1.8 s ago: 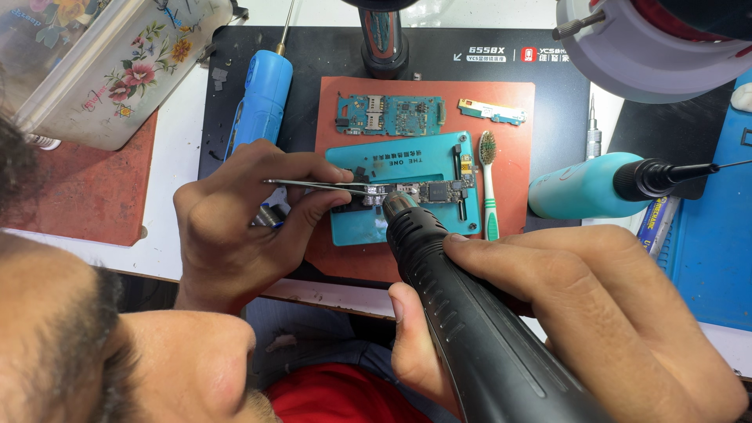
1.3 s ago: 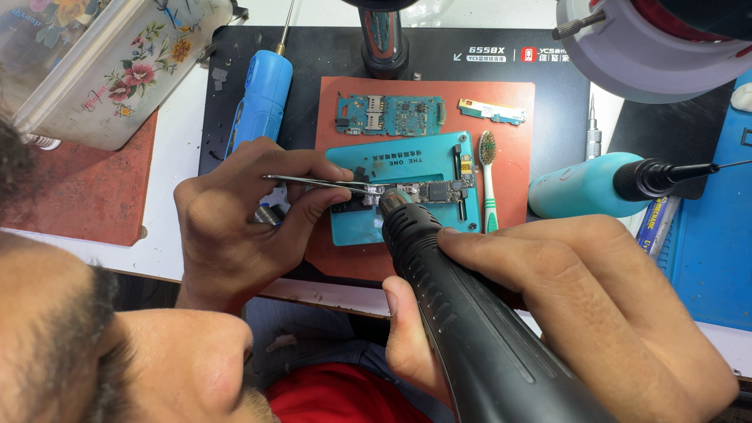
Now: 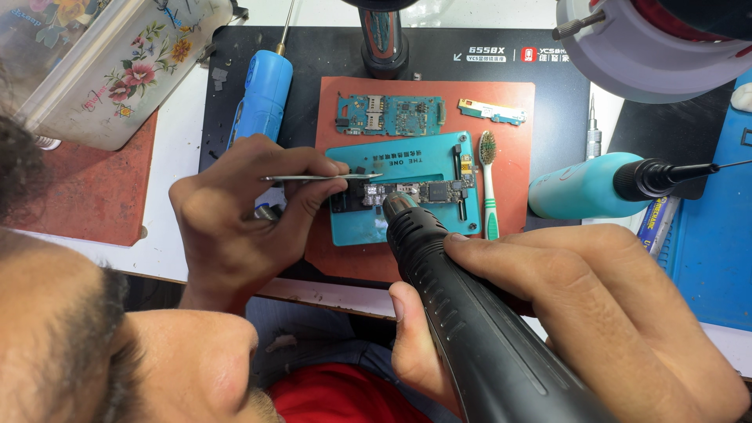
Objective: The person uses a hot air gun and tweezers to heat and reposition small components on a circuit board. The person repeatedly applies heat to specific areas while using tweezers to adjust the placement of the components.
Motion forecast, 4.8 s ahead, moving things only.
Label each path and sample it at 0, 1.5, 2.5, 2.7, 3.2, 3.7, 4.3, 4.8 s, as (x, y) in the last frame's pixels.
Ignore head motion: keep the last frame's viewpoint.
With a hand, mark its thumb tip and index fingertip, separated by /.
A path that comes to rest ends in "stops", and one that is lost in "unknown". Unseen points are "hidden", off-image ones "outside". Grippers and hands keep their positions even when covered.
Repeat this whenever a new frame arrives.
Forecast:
metal tweezers: (321, 177) (327, 201) (325, 197) (325, 201) (327, 197) (327, 195) (300, 202) (226, 179)
left hand: (342, 175)/(326, 154) (347, 207)/(333, 181) (345, 200)/(334, 180) (345, 201)/(332, 184) (343, 196)/(333, 182) (344, 193)/(333, 179) (315, 200)/(302, 182) (246, 176)/(227, 152)

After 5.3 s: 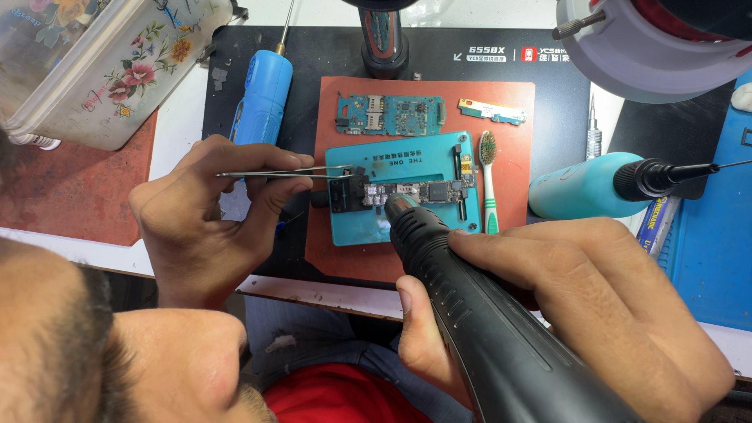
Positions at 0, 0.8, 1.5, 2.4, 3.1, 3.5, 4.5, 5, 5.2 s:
black hot air gun: (483, 327) (489, 324) (486, 322) (490, 323) (488, 320) (492, 322) (498, 327) (490, 323) (490, 322)
metal tweezers: (286, 173) (329, 197) (324, 189) (322, 184) (320, 183) (322, 179) (320, 188) (323, 183) (322, 182)
left hand: (309, 174)/(286, 154) (345, 201)/(333, 177) (346, 192)/(330, 168) (344, 185)/(328, 170) (342, 183)/(329, 169) (342, 180)/(329, 166) (339, 192)/(324, 169) (342, 186)/(330, 168) (344, 182)/(334, 167)
right hand: (420, 268)/(459, 227) (429, 261)/(455, 222) (427, 259)/(458, 229) (432, 256)/(458, 229) (426, 252)/(456, 227) (434, 254)/(462, 227) (435, 261)/(466, 236) (431, 257)/(465, 226) (428, 260)/(464, 225)

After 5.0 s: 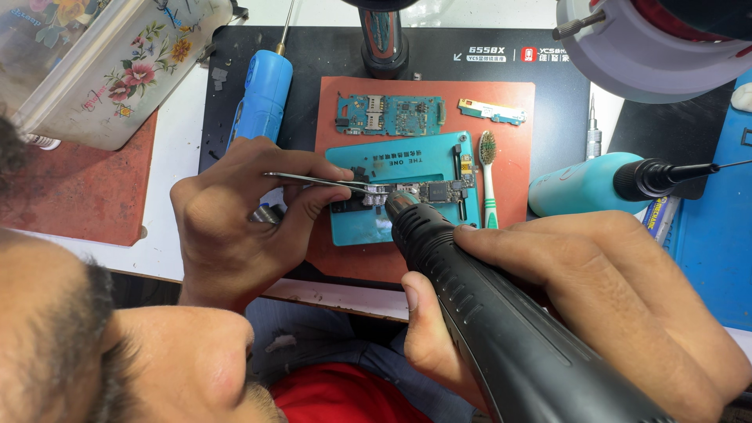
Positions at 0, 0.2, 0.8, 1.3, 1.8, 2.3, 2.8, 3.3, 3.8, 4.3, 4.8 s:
black hot air gun: (491, 322) (491, 322) (499, 326) (519, 326) (529, 333) (499, 316) (487, 318) (480, 325) (480, 346) (432, 349) (432, 339)
metal tweezers: (323, 182) (322, 181) (309, 181) (162, 177) (256, 204) (263, 194) (248, 197) (245, 198) (254, 206) (261, 212) (264, 210)
left hand: (342, 185)/(329, 167) (344, 181)/(334, 166) (329, 185)/(314, 169) (182, 180)/(161, 162) (273, 207)/(243, 180) (246, 253)/(258, 195) (241, 261)/(257, 206) (248, 264)/(258, 210) (247, 264)/(256, 214) (250, 260)/(254, 214) (253, 253)/(252, 209)
right hand: (432, 256)/(466, 225) (428, 259)/(464, 224) (431, 268)/(467, 235) (445, 268)/(499, 229) (454, 278)/(509, 239) (423, 245)/(476, 220) (410, 247)/(462, 221) (406, 253)/(460, 233) (416, 276)/(464, 256) (374, 318)/(433, 282) (372, 304)/(428, 273)

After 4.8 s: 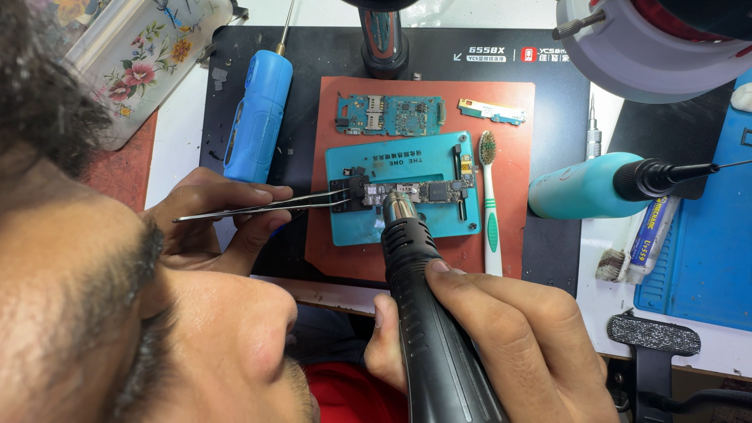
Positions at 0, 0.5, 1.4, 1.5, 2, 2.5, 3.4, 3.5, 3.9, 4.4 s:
black hot air gun: (432, 340) (426, 340) (434, 348) (447, 349) (468, 347) (472, 348) (485, 357) (490, 360) (520, 358) (542, 349)
metal tweezers: (266, 208) (262, 208) (277, 215) (287, 219) (318, 216) (330, 210) (337, 221) (339, 224) (358, 215) (365, 213)
left hand: (255, 251)/(254, 208) (260, 242)/(256, 206) (293, 229)/(280, 198) (304, 224)/(280, 197) (334, 224)/(318, 197) (349, 216)/(333, 189) (353, 223)/(337, 200) (355, 230)/(339, 207) (369, 222)/(361, 196) (376, 219)/(368, 191)
right hand: (373, 304)/(429, 274) (367, 307)/(426, 272) (382, 316)/(390, 308) (398, 311)/(412, 305) (420, 310)/(469, 285) (424, 315)/(464, 292) (438, 326)/(448, 335) (443, 338)/(482, 322) (470, 334)/(505, 323) (489, 331)/(553, 299)

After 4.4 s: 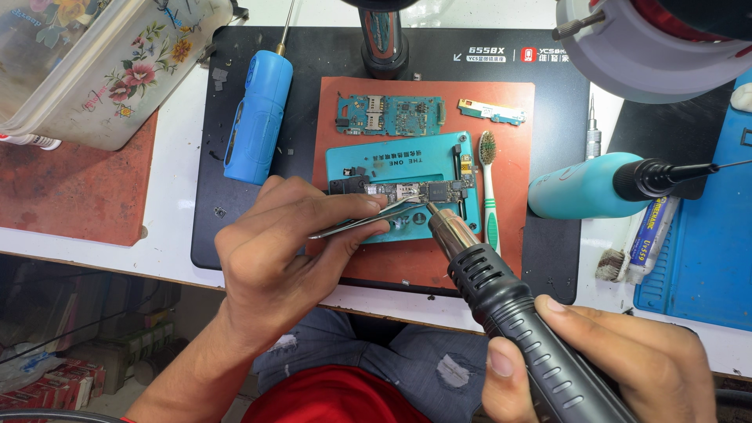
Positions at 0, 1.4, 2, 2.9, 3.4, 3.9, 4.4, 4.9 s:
black hot air gun: (546, 357) (558, 343) (553, 337) (551, 339) (551, 339) (562, 350) (557, 346) (555, 347)
metal tweezers: (365, 220) (383, 221) (384, 219) (383, 224) (381, 222) (380, 221) (375, 218) (372, 225)
left hand: (377, 225)/(369, 199) (385, 222)/(386, 199) (389, 218)/(388, 202) (386, 219)/(388, 206) (385, 216)/(386, 206) (381, 214)/(385, 205) (382, 211)/(383, 201) (378, 219)/(379, 209)
right hand: (492, 339)/(557, 307) (503, 324)/(562, 280) (496, 317)/(551, 282) (497, 319)/(550, 285) (497, 316)/(552, 283) (509, 328)/(571, 291) (504, 326)/(558, 290) (503, 323)/(554, 290)

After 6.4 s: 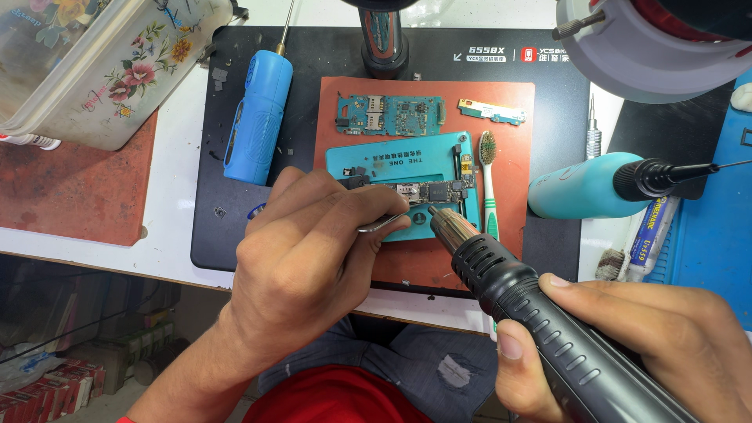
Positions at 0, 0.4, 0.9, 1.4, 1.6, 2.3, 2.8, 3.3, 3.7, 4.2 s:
black hot air gun: (557, 342) (552, 340) (548, 334) (546, 332) (548, 334) (556, 336) (550, 331) (545, 331) (547, 330) (552, 334)
right hand: (504, 323)/(555, 287) (500, 315)/(549, 284) (496, 310)/(542, 278) (494, 310)/(538, 274) (494, 313)/(542, 280) (501, 317)/(554, 278) (497, 307)/(550, 274) (492, 313)/(540, 275) (495, 308)/(542, 273) (498, 317)/(551, 274)

